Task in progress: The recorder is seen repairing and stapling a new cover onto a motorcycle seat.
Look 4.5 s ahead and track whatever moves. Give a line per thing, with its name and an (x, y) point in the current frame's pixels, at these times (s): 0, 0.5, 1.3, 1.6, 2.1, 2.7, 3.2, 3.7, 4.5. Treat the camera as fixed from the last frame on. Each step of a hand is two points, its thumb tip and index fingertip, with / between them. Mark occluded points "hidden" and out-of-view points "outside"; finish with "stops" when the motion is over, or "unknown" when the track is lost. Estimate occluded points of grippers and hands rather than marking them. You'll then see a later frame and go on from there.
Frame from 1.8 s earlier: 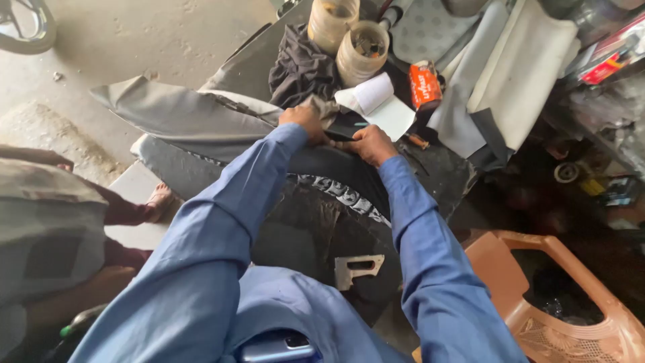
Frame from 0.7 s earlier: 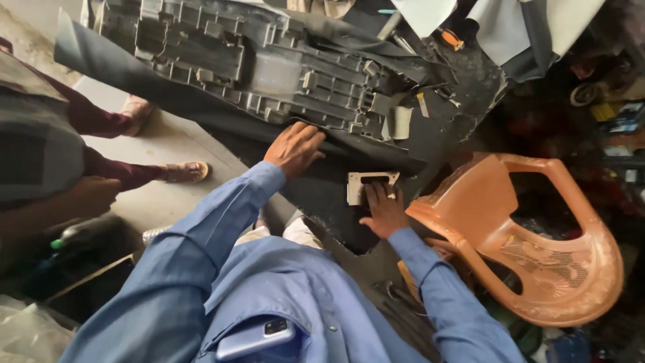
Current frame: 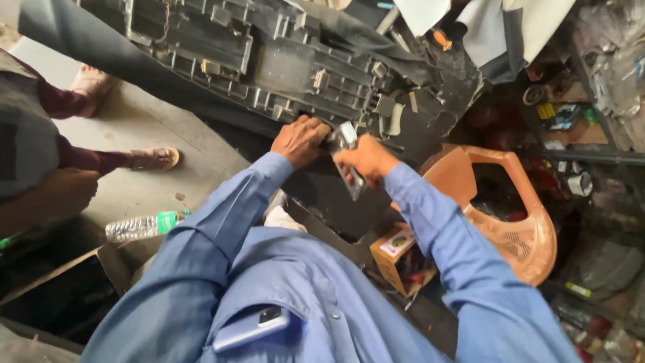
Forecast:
motorcycle seat with black cover: (247, 61) (248, 59) (250, 63) (253, 71) (295, 87) (353, 99) (329, 85) (311, 105) (318, 67)
metal staple gun: (347, 156) (354, 147) (352, 151) (351, 191) (349, 202) stops
left hand: (325, 148)/(326, 132) (326, 150)/(323, 130) (329, 154)/(327, 131) (325, 158)/(322, 135) (295, 161)/(298, 141) (332, 129)/(334, 97) (304, 118)/(296, 72) (416, 115)/(414, 98) (426, 89)/(437, 80)
right hand: (334, 154)/(339, 159) (346, 166)/(354, 166) (351, 179)/(359, 165) (343, 198)/(364, 175) (411, 172)/(417, 165) (457, 141)/(455, 150) (469, 132)/(469, 147) (460, 125)/(458, 136) (446, 114)/(459, 107)

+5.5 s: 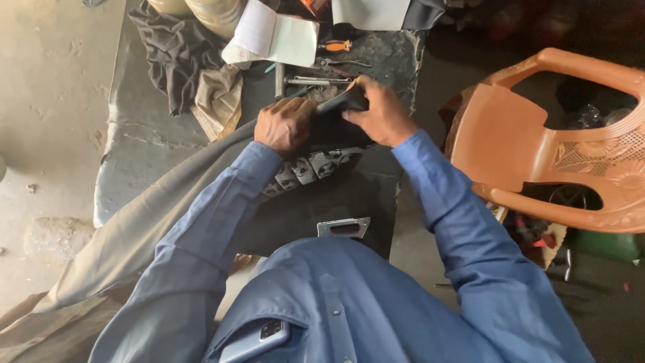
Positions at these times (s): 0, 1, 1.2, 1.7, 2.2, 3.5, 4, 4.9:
motorcycle seat with black cover: (207, 192) (205, 203) (205, 207) (242, 190) (238, 201) (217, 214) (220, 282) (227, 285)
metal staple gun: (343, 228) (343, 228) (343, 228) (343, 228) (343, 228) (343, 228) (355, 243) (385, 233)
left hand: (307, 115)/(313, 103) (326, 99)/(313, 104) (330, 99)/(310, 106) (336, 116)/(317, 115) (317, 116)/(332, 114) (321, 199)/(320, 167) (327, 231)/(329, 204) (331, 225)/(331, 202)
right hand: (343, 116)/(350, 94) (346, 96)/(355, 94) (343, 92)/(358, 100) (347, 107)/(365, 107) (305, 178)/(310, 116) (324, 151)/(336, 160) (353, 256)/(350, 243) (384, 246)/(390, 227)

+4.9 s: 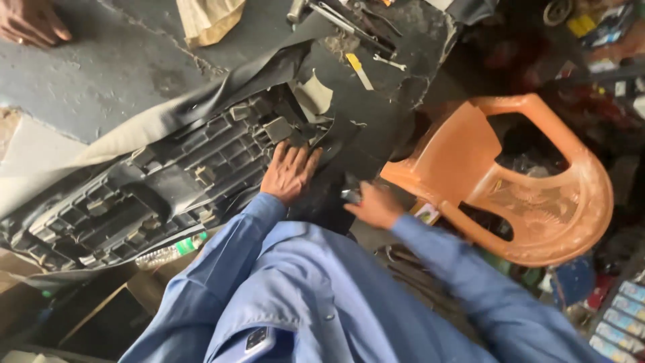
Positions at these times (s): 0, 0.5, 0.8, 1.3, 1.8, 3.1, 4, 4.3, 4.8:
motorcycle seat with black cover: (171, 182) (207, 188) (227, 177) outside (267, 132) (218, 126) (196, 128) (202, 121) (217, 133)
metal staple gun: (352, 195) (362, 211) stops
left hand: (308, 166)/(318, 144) (257, 106)/(256, 96) (233, 82)/(240, 100) unknown
right hand: (345, 206)/(355, 192) (289, 196)/(281, 201) (297, 189)/(290, 184) outside (277, 65)/(287, 62) (161, 54)/(162, 52) (146, 47)/(132, 24) (159, 24)/(155, 19) (139, 64)/(171, 59)

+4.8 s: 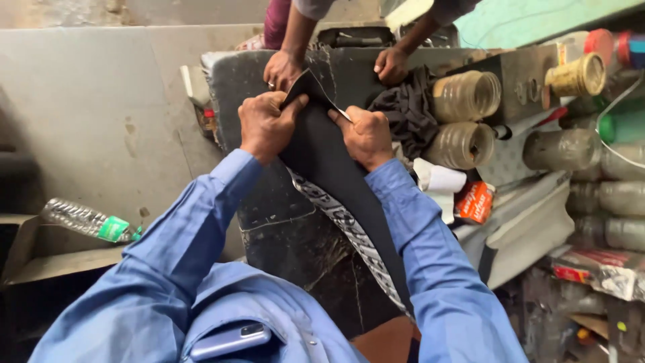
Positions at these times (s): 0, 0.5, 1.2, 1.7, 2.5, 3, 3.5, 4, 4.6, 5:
motorcycle seat with black cover: (343, 192) (350, 207) (380, 222) (391, 213) (433, 224) (440, 229) (431, 217) (425, 210) (419, 212) (445, 239)
metal staple gun: (368, 310) (368, 310) (368, 310) (368, 310) (380, 287) (358, 282) (334, 231) (328, 237) (351, 260) (353, 263)
left hand: (304, 100)/(286, 114) (303, 110)/(290, 128) (369, 190)/(362, 147) (391, 173)/(371, 145) (323, 231)/(331, 221) (335, 232)/(339, 220) (329, 230)/(335, 220) (322, 234)/(333, 217) (333, 244)/(336, 225) (408, 247)/(412, 223)
right hand: (331, 116)/(351, 129) (333, 124)/(335, 145) (344, 134)/(341, 143) (414, 186)/(423, 186) (377, 301)/(399, 287) (368, 302)/(363, 287) (342, 252)/(348, 255) (335, 250)/(347, 255) (358, 275)/(380, 261) (423, 284)/(434, 278)

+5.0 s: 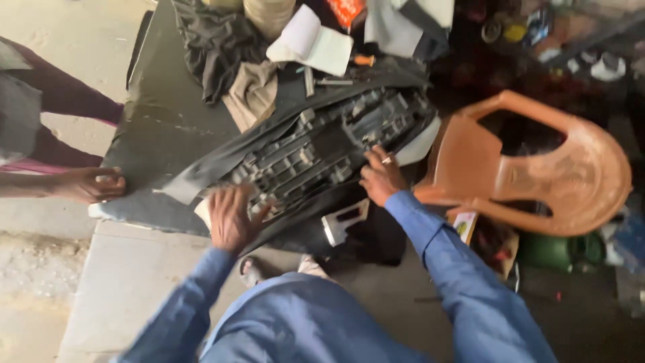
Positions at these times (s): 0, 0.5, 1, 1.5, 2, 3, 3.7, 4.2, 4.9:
motorcycle seat with black cover: (317, 146) (330, 95) (335, 99) (335, 103) (321, 112) (319, 108) (354, 148) (476, 67) (313, 120)
metal staple gun: (344, 221) (344, 221) (344, 221) (344, 221) (344, 186) (365, 163) (385, 189) stops
left hand: (274, 203)/(253, 186) (350, 136)/(323, 102) (337, 106)/(320, 103) (353, 134)/(345, 107) (337, 164)/(336, 150) (338, 158)/(338, 138) (324, 100)/(314, 112) (415, 58)/(397, 59) (357, 163)/(353, 164)
right hand: (363, 183)/(367, 169) (358, 126)/(362, 123) (344, 98)/(350, 95) (350, 92)/(354, 87) (348, 190)/(344, 182) (361, 168)/(365, 160) (396, 168)/(369, 176) (468, 130)/(457, 119) (349, 74)/(352, 81)

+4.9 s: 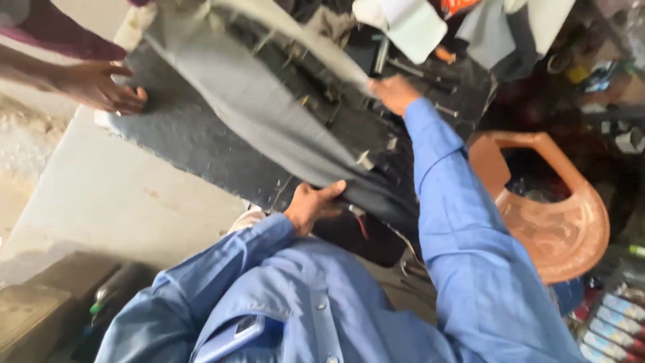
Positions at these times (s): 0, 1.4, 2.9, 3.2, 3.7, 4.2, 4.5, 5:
motorcycle seat with black cover: (312, 116) (305, 98) (308, 135) (276, 131) (314, 123) (325, 112) (318, 104) (294, 105)
cutter blade with yellow grip: hidden hidden (531, 150) (531, 150) (525, 122) (604, 151) (579, 138) (522, 106)
left hand: (340, 183)/(337, 181) (301, 43)/(283, 23) (264, 200)/(232, 182) (271, 202)/(237, 182) (330, 167)/(318, 145) (361, 137)/(353, 124) (355, 127)/(347, 115) (355, 119)/(352, 111)
right hand: (371, 80)/(374, 89) (340, 77)/(355, 89) (449, 116)/(448, 122) (406, 126)/(416, 119) (403, 124)/(406, 121) (418, 145)/(420, 145) (408, 155)/(399, 156) (363, 143)/(358, 140)

